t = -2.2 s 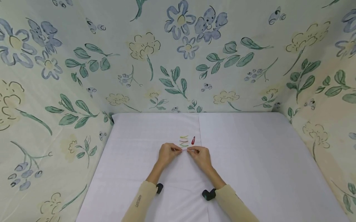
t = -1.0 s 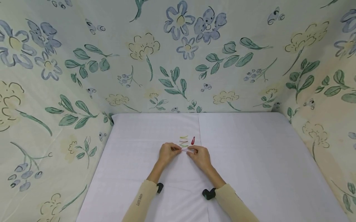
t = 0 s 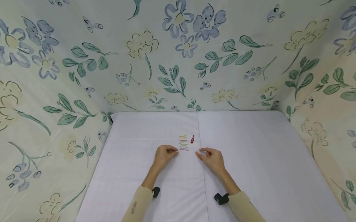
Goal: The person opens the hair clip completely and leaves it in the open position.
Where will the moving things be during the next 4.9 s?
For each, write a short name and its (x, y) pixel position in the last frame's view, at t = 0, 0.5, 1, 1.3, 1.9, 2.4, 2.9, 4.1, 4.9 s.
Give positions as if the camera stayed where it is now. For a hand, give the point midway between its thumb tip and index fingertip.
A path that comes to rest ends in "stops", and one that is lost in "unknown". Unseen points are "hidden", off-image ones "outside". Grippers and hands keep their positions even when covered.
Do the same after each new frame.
orange hair clip: (197, 154) (197, 154) (196, 156) (191, 159) (189, 158) (188, 156) (187, 156) (185, 155) (184, 153)
left hand: (181, 153) (184, 155) (188, 156) (192, 158) (190, 158) (188, 158) (187, 156) (185, 156) (183, 154)
right hand: (201, 153) (201, 155) (200, 157) (195, 160) (193, 159) (192, 158) (191, 157) (191, 156) (189, 154)

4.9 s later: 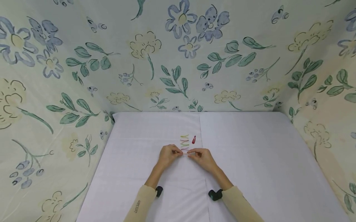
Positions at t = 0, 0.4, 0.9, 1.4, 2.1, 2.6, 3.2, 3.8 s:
red hair clip: (194, 140) (194, 140) (194, 140) (194, 140) (194, 140) (193, 142) (188, 152) (187, 152)
right hand: (190, 155) (191, 155) (191, 156) (200, 144) (198, 142) (199, 144) (193, 154) (192, 153)

